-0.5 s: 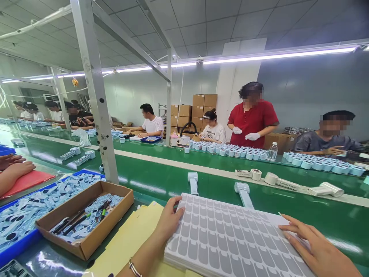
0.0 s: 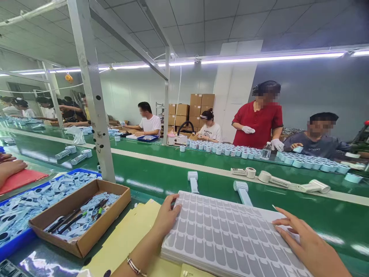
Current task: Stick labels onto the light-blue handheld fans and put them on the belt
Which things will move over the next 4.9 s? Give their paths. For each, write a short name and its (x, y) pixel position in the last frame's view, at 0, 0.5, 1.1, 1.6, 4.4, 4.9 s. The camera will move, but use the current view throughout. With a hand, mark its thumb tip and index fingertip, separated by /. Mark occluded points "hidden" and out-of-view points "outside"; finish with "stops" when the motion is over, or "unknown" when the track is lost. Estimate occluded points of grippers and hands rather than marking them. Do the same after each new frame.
light-blue handheld fan: (81, 157) (81, 157) (81, 157) (81, 157) hidden (176, 236)
small grey label: hidden (277, 224) (277, 221) (278, 221) (289, 247) outside
right hand: (278, 224)/(273, 209) (285, 221)/(282, 208) (285, 219)/(279, 206) (284, 220)/(280, 208) (305, 248)/(303, 228) outside/(223, 246)

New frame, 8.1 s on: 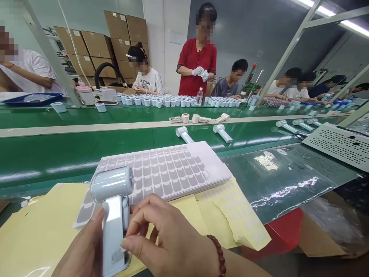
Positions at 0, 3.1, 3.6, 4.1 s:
light-blue handheld fan: (114, 215) (107, 141) stops
small grey label: hidden hidden (197, 159) (114, 264)
right hand: (121, 249)/(132, 245) (199, 158)/(195, 154) (202, 154)/(201, 144) (112, 266)/(123, 196)

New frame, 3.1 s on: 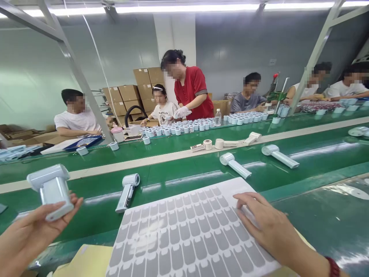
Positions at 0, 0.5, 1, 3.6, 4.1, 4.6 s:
right hand: (243, 209)/(235, 200) (249, 207)/(242, 189) unknown

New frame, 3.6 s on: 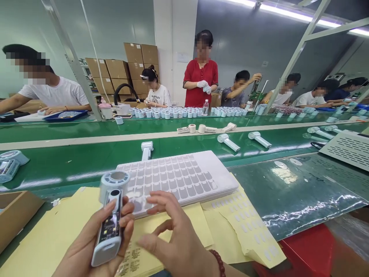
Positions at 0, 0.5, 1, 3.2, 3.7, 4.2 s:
light-blue handheld fan: hidden hidden (127, 220) (121, 148) stops
light-blue handheld fan: (10, 165) (10, 165) hidden hidden (60, 146) (87, 178)
right hand: (129, 249)/(143, 202) (140, 253)/(139, 250) (131, 250)/(139, 247) (208, 179)/(206, 172) (210, 179)/(208, 168) (213, 172)/(211, 163)

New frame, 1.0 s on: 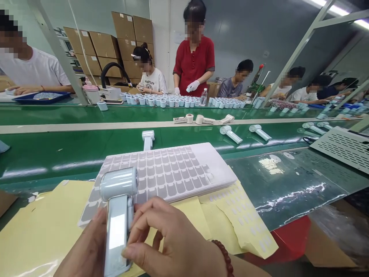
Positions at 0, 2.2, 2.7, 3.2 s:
light-blue handheld fan: (118, 215) (110, 138) stops
light-blue handheld fan: hidden hidden (32, 132) (68, 171)
right hand: (122, 257)/(132, 252) (206, 172)/(204, 165) (208, 173)/(206, 161) (211, 165)/(210, 155)

